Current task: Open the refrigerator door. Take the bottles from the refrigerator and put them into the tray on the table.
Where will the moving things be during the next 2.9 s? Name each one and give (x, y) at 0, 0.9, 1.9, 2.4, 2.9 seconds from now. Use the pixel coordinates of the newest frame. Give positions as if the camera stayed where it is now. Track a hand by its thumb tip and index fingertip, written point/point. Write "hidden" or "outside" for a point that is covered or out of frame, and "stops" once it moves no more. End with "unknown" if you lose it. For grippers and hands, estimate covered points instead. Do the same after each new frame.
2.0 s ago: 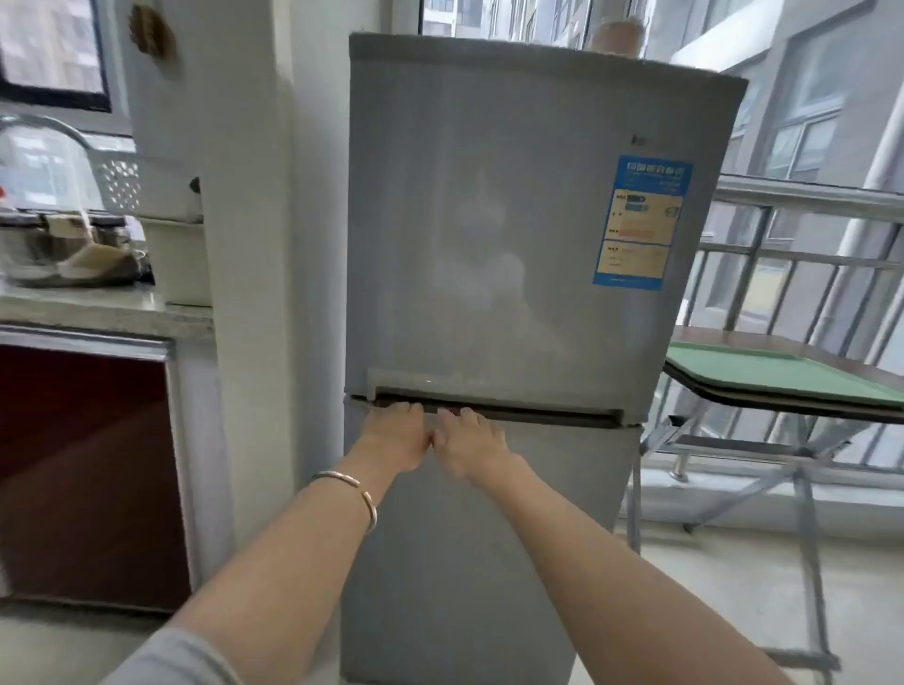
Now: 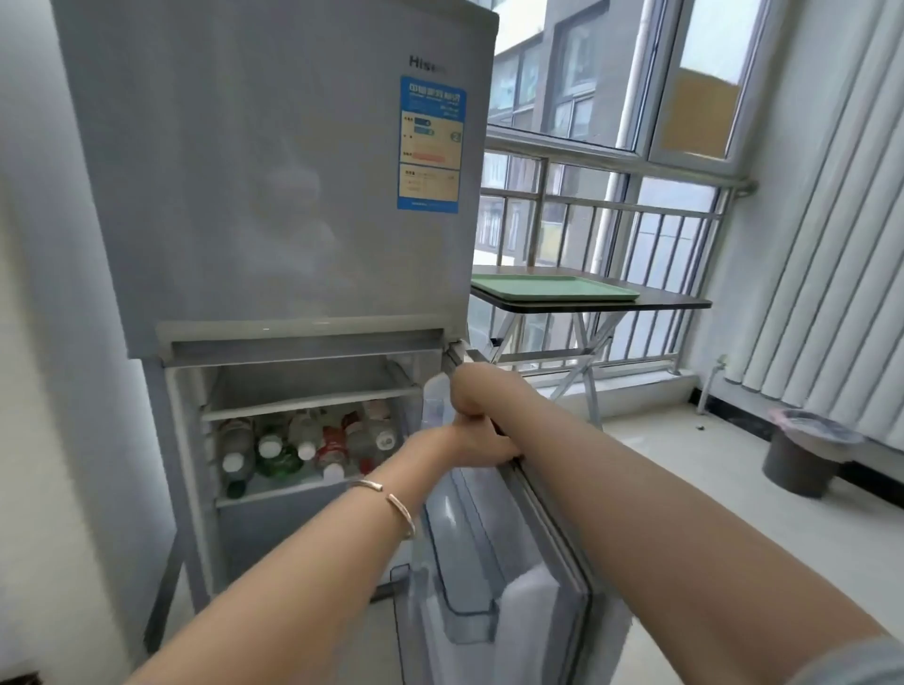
lower refrigerator door: (516, 551) (608, 510) (548, 473) stops
clear bottle with yellow cartoon label: (379, 421) (379, 421) (379, 417) (381, 420) (391, 459)
left hand: (512, 448)/(505, 444) (557, 433)/(523, 412) (370, 444)/(362, 446) (371, 447)/(358, 409) (393, 445)/(388, 433)
right hand: (465, 399)/(467, 398) (498, 404)/(521, 374) (365, 440)/(386, 414) (383, 431)/(390, 404) (383, 417)/(386, 403)

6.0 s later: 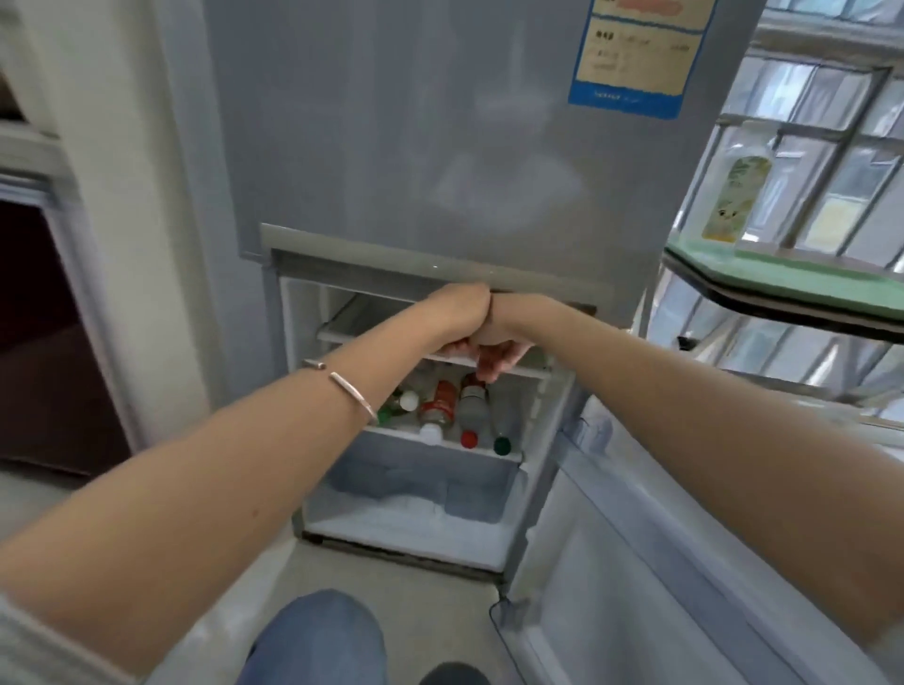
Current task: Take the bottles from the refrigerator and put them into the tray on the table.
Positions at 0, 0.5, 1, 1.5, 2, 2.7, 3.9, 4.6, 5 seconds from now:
small white-capped water bottle with red and white label: (417, 387) (421, 384) (425, 383) (430, 390) (467, 385) (810, 159) (796, 175) (779, 196) (779, 196)
left hand: (479, 291)/(484, 334) (394, 393)/(393, 400) (381, 405)/(383, 407) (422, 404)/(415, 380) (495, 373)/(466, 367) outside/(857, 138) (782, 192)/(775, 219) (577, 317)/(577, 347) (404, 376)/(393, 398)

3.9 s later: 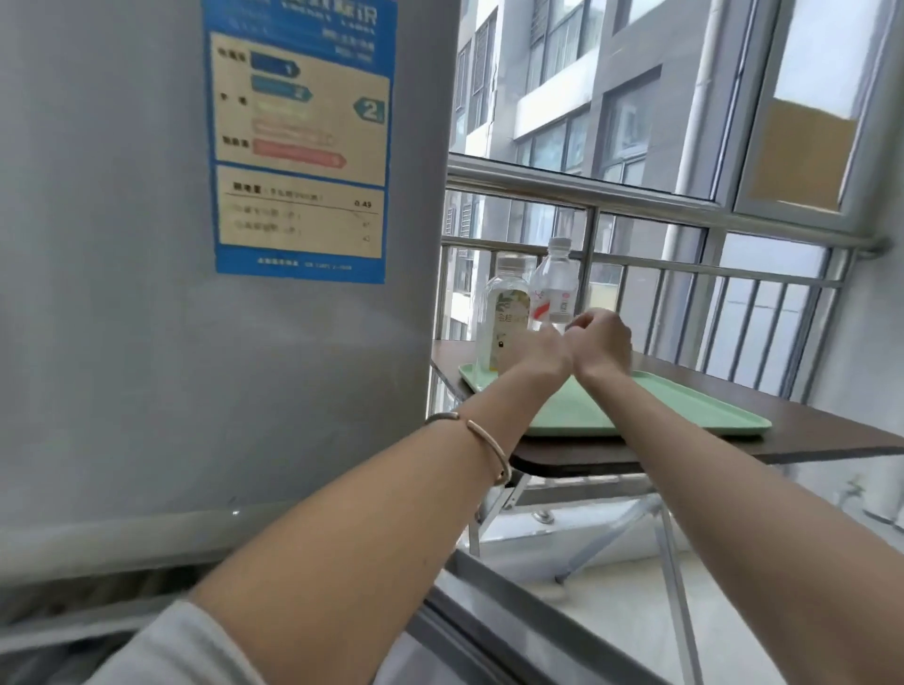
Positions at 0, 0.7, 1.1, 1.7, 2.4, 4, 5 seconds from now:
small white-capped water bottle with red and white label: (554, 299) (548, 320) stops
clear bottle with white cap and green neck band: hidden hidden hidden (89, 644) outside (656, 297) (604, 313)
left hand: (540, 331)/(544, 353) (312, 573)/(306, 646) outside (105, 671)/(92, 672) outside (640, 331)/(643, 358) (599, 339)/(594, 358)
right hand: (572, 335)/(566, 335) (286, 580)/(298, 602) outside outside/(98, 684) outside (616, 354)/(647, 366) (585, 349)/(594, 353)

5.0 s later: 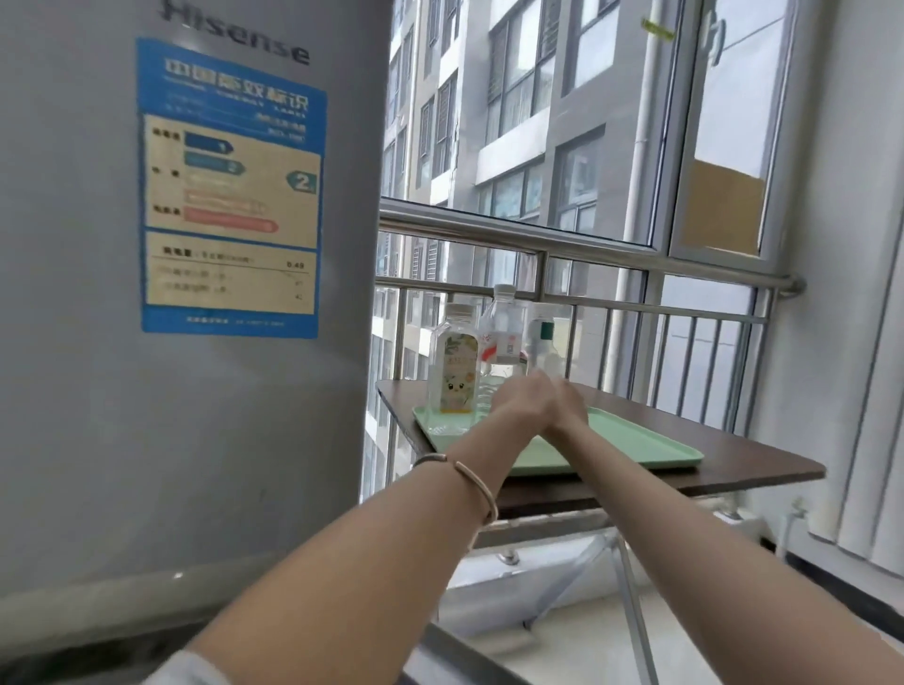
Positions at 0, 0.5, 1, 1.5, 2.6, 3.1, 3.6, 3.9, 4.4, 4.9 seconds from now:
large white-capped water bottle with red and white label: hidden hidden hidden outside outside outside (556, 355) (503, 338) (464, 350) (462, 355)
left hand: (537, 382)/(535, 399) (340, 517)/(347, 610) outside outside outside (261, 526)/(159, 590) (544, 254)/(530, 301) (470, 367)/(478, 393) (440, 367)/(468, 395) (415, 431)/(431, 440)
right hand: (529, 390)/(539, 393) (329, 584)/(306, 634) outside outside outside outside (511, 449)/(565, 409) (478, 399)/(514, 382) (450, 409)/(490, 389) (425, 455)/(411, 471)

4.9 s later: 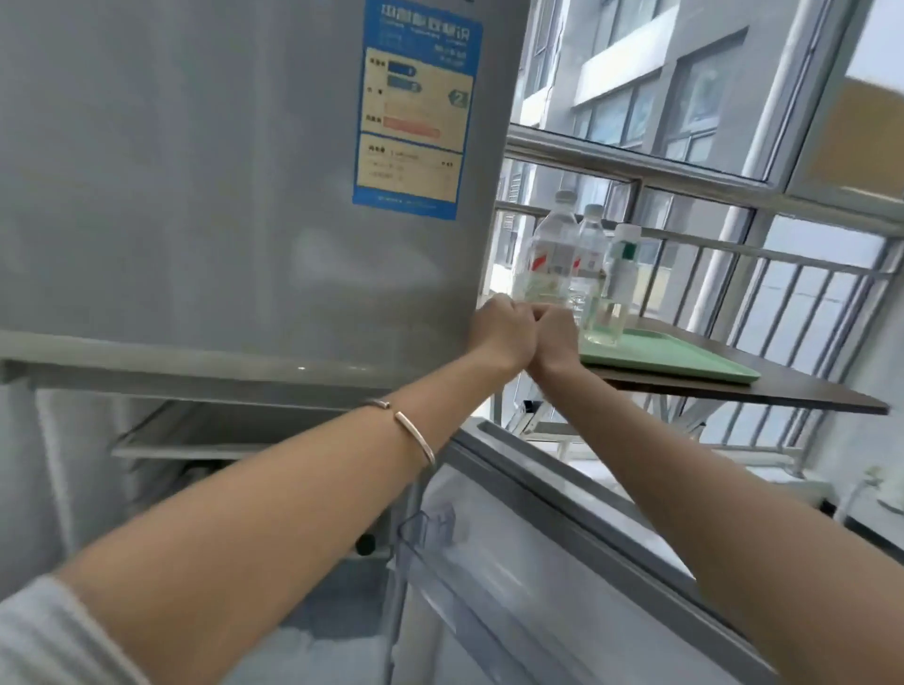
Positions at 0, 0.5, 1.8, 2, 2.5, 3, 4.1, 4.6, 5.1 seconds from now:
clear unlabeled bottle with green cap: (365, 532) (365, 532) (348, 504) (323, 508) (518, 333) (649, 261) (587, 273) stops
red-capped water bottle with red label: (318, 519) (318, 519) (318, 519) (318, 519) (318, 519) (318, 519) (318, 519) (318, 519) (319, 495)
left hand: (514, 302)/(522, 315) (278, 463)/(286, 495) (330, 548)/(319, 485) (343, 544)/(333, 491) (592, 344)/(521, 276) (617, 264)/(596, 286) (552, 304)/(548, 327) (323, 458)/(326, 485) (317, 551)/(324, 522)
right hand: (516, 325)/(504, 337) (311, 508)/(302, 512) (332, 507)/(333, 482) (323, 494)/(317, 463) (551, 366)/(557, 314) (596, 313)/(649, 296) (541, 338)/(531, 346) (318, 492)/(317, 505) (336, 540)/(354, 528)

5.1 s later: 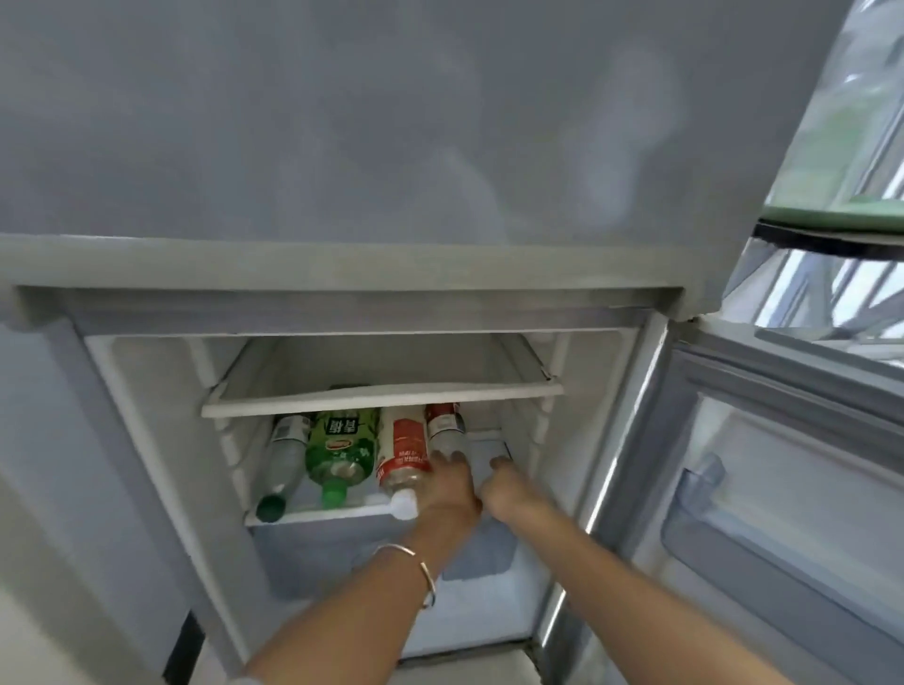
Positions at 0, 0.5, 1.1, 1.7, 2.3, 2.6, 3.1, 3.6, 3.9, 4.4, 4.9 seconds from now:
red-capped water bottle with red label: (446, 434) (451, 436) (483, 519) outside outside outside outside (889, 117) stops
white-capped drink bottle with red and green label: (403, 455) (403, 455) (403, 455) (403, 455) (403, 455) (403, 455) (403, 455) (403, 455) (403, 455) (490, 440) (483, 449)
left hand: (458, 497)/(454, 463) (477, 482)/(468, 468) (542, 456)/(517, 443) outside outside outside outside (802, 230)/(825, 256) (522, 408)/(530, 429) (432, 491)/(438, 515) (452, 506)/(450, 444)
right hand: (486, 486)/(495, 468) (495, 509)/(509, 463) (451, 531)/(484, 467) outside outside (896, 112)/outside outside (814, 225)/(783, 235) (528, 402)/(507, 416) (485, 491)/(505, 466) (480, 499)/(517, 443)

